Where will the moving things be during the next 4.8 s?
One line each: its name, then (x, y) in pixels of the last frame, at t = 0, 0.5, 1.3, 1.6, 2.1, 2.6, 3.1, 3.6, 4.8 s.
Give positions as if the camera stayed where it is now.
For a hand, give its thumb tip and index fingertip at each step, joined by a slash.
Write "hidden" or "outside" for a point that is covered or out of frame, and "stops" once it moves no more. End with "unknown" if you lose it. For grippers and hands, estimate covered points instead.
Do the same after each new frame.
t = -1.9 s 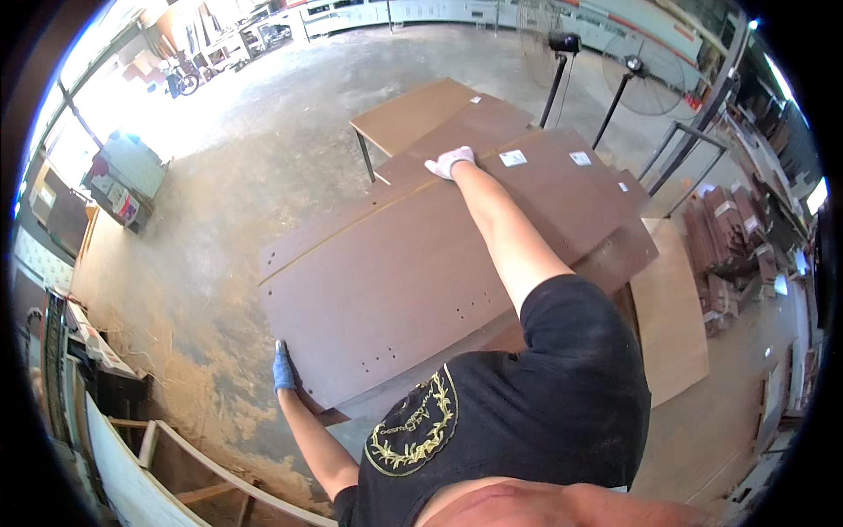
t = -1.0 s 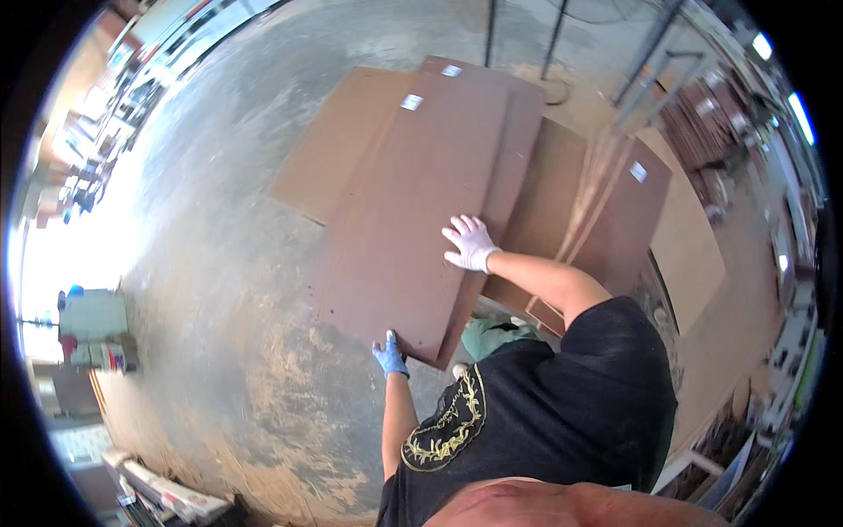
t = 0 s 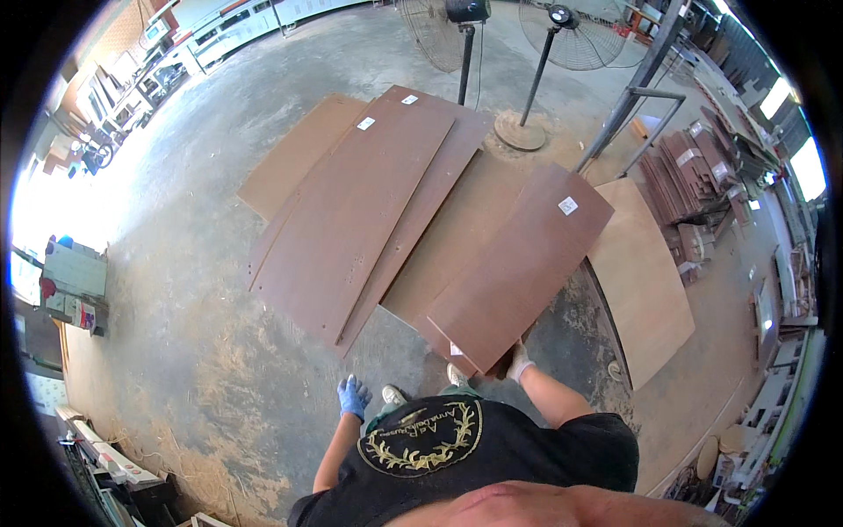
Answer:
wheeled cart with tan board top: (454, 231) (435, 230) (399, 206) (394, 194) (358, 162) (338, 120) (312, 85) (289, 56) (235, 46)
left hand: (353, 375)/(346, 376) (387, 365)/(370, 365) (349, 310)/(325, 320) (322, 291)/(307, 304) (338, 256)/(324, 271) (329, 186)/(310, 200) (314, 132)/(286, 149) (295, 83)/(270, 98) (240, 58)/(223, 70)
right hand: (515, 332)/(498, 338) (459, 344)/(449, 359) (491, 257)/(483, 262) (465, 242)/(458, 248) (419, 196)/(415, 204) (395, 129)/(393, 137) (367, 84)/(365, 92) (342, 53)/(343, 60) (273, 42)/(276, 44)

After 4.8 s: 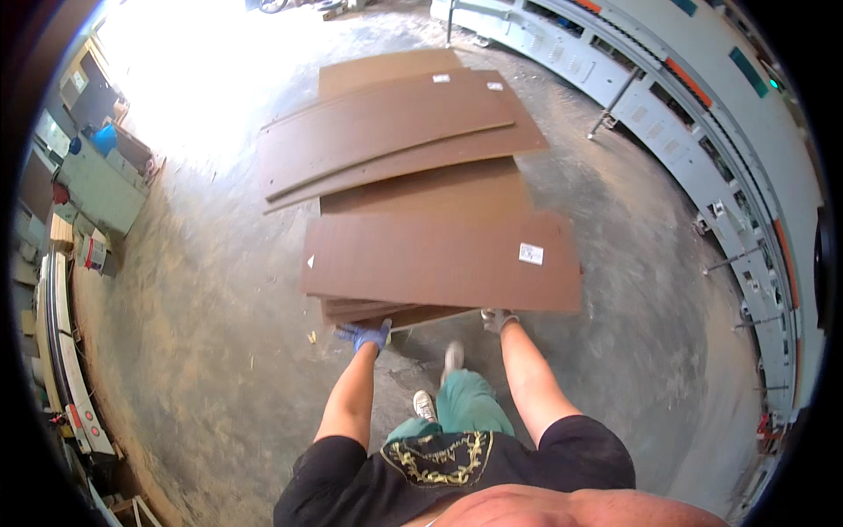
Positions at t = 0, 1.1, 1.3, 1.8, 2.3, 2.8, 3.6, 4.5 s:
wheeled cart with tan board top: (428, 191) (416, 70) (405, 70) (388, 47) stops
large brown drilled panel: (382, 125) (382, 125) (382, 125) (382, 125) (382, 125) (338, 28) (341, 35) (339, 7)
left hand: (390, 321)/(340, 321) (379, 132)/(350, 134) (343, 164)/(320, 175) (305, 229)/(302, 244) (226, 124)/(222, 129) (219, 151)/(218, 160) (261, 47)/(263, 48) (327, 0)/(331, 2)
right hand: (490, 295)/(490, 301) (463, 112)/(460, 116) (456, 100)/(452, 107) (340, 111)/(341, 115) (317, 61)/(329, 55) (318, 55)/(328, 54) (301, 49)/(304, 57) (319, 12)/(326, 14)

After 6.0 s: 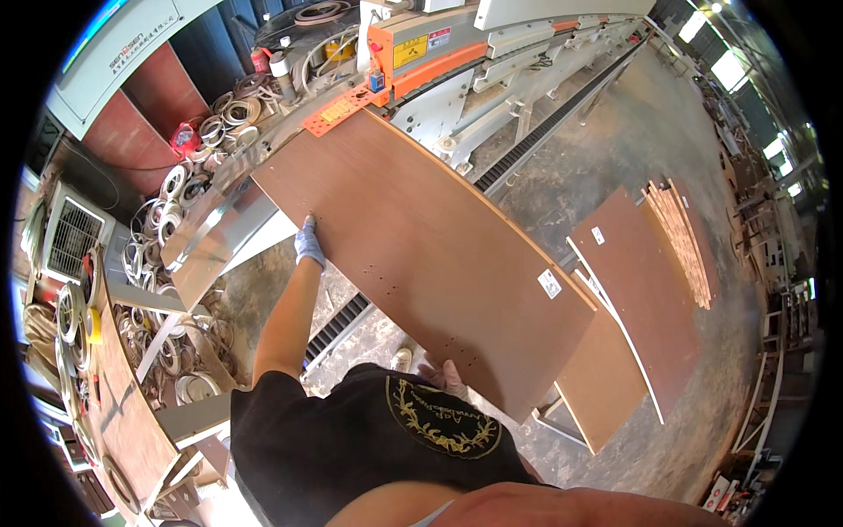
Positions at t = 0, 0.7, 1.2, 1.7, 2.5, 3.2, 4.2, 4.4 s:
large brown drilled panel: (421, 250) (489, 251) (639, 95) stops
wide brown panel: (645, 290) (645, 290) (645, 290) (643, 342) (563, 361) (434, 327) (489, 283) (624, 145)
left hand: (311, 217)/(315, 219) (367, 169)/(377, 171) (433, 301)/(419, 282) (488, 310)/(482, 290) (407, 293)/(407, 300) (296, 284)/(263, 269) (354, 235)/(364, 232) (393, 257)/(371, 243)
right hand: (453, 362)/(437, 352) (482, 310)/(471, 299) (599, 336)/(592, 336) (593, 359)/(588, 355) (554, 444)/(545, 428) (509, 439)/(499, 423) (501, 375)/(486, 366) (519, 396)/(521, 388)

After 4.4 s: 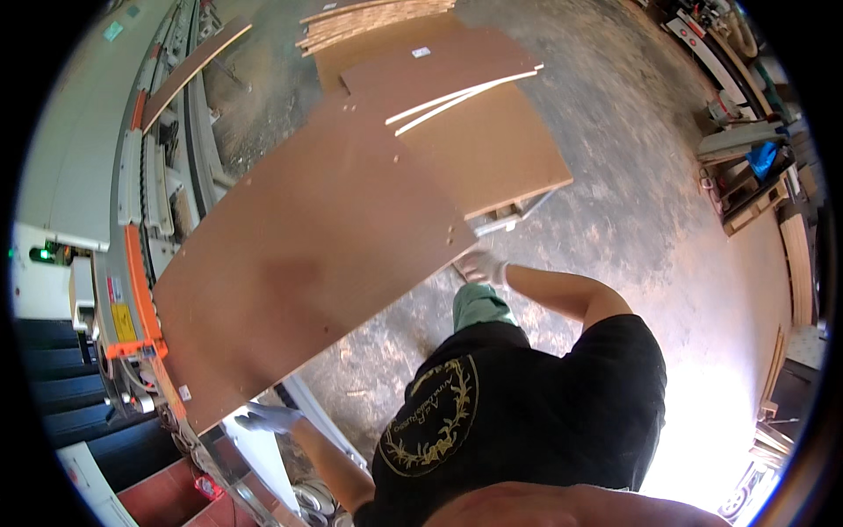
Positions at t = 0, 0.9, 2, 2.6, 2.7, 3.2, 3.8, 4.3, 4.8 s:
short brown panel: (435, 72) (441, 88) (298, 310) (251, 360) (248, 353) (178, 79) stops
long brown panel: (418, 85) (418, 85) (418, 85) (418, 85) (418, 85) (418, 85) (424, 76) (373, 150) (284, 364)
left hand: (246, 405)/(237, 416) (411, 192)/(408, 197) (292, 377)/(292, 373) (253, 408)/(258, 400) (246, 404)/(251, 391) (254, 333)/(240, 336) (358, 149)/(353, 157) (303, 298)/(305, 295) (255, 469)/(259, 455)
right hand: (462, 269)/(455, 262) (483, 145)/(482, 150) (399, 205)/(399, 211) (326, 297)/(326, 284) (318, 288)/(319, 282) (367, 203)/(368, 211) (527, 208)/(530, 211) (493, 119)/(482, 121) (468, 247)/(455, 245)

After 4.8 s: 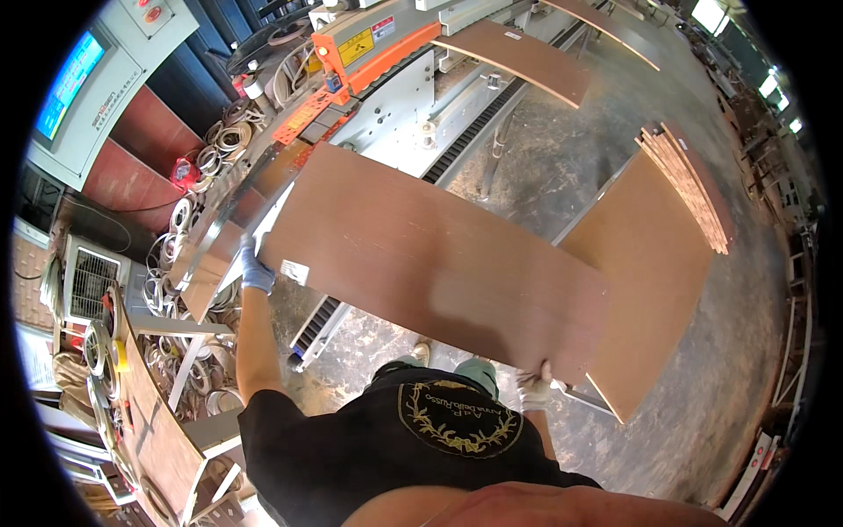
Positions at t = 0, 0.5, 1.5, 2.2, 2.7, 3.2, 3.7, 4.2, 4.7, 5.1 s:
wheeled cart with tan board top: (645, 270) (645, 270) (635, 275) (618, 306) (581, 338) (573, 339) (594, 304) stops
long brown panel: (435, 261) (355, 236) (648, 236) stops
narrow brown panel: (701, 182) (701, 182) (701, 182) (701, 182) (701, 182) (639, 193) (602, 193) (430, 203) (401, 155) (458, 129)
left hand: (248, 236)/(263, 235) (304, 220)/(306, 218) (382, 264)/(380, 225) (376, 257)/(379, 222) (379, 257)/(378, 224) (567, 144)/(549, 136) (533, 182)/(531, 185) (317, 193)/(320, 190) (338, 152)/(341, 156) (370, 120)/(385, 120)
right hand: (547, 366)/(541, 353) (462, 345)/(450, 340) (545, 304)/(528, 301) (534, 366)/(529, 346) (493, 450)/(490, 427) (473, 481)/(466, 491) (612, 307)/(603, 308) (525, 279)/(517, 268) (456, 231)/(442, 232) (483, 193)/(475, 197)

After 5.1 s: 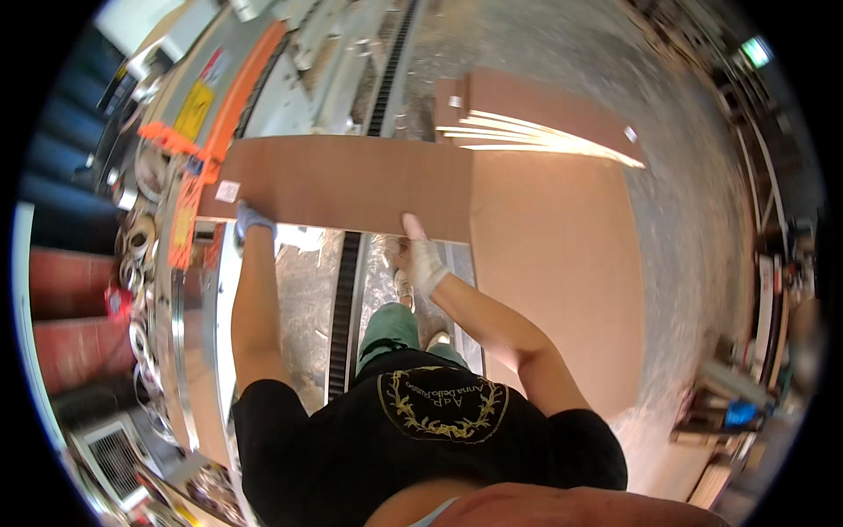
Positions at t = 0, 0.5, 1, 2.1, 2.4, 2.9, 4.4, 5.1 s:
narrow brown panel: (342, 184) (393, 12) (393, 12) (393, 12) (393, 12) (393, 12) hidden hidden
narrow brown panel: (553, 112) (551, 104) (566, 124) (320, 254) (334, 217) (356, 148) (356, 148) hidden
narrow brown panel: hidden hidden (535, 100) (535, 100) (535, 100) (540, 106) (322, 267) (357, 176)
left hand: (243, 197)/(257, 184) (297, 209)/(279, 199) (394, 197)/(380, 174) (250, 260)/(258, 253) (250, 226)/(257, 219) (271, 204)/(268, 201) (259, 278)/(259, 272) (255, 192)/(268, 183)
right hand: (405, 219)/(397, 222) (478, 112)/(515, 102) (524, 152)/(522, 154) (408, 295)/(396, 292) (405, 257)/(392, 251) (471, 148)/(498, 159) (432, 278)/(415, 276) (405, 220)/(399, 218)

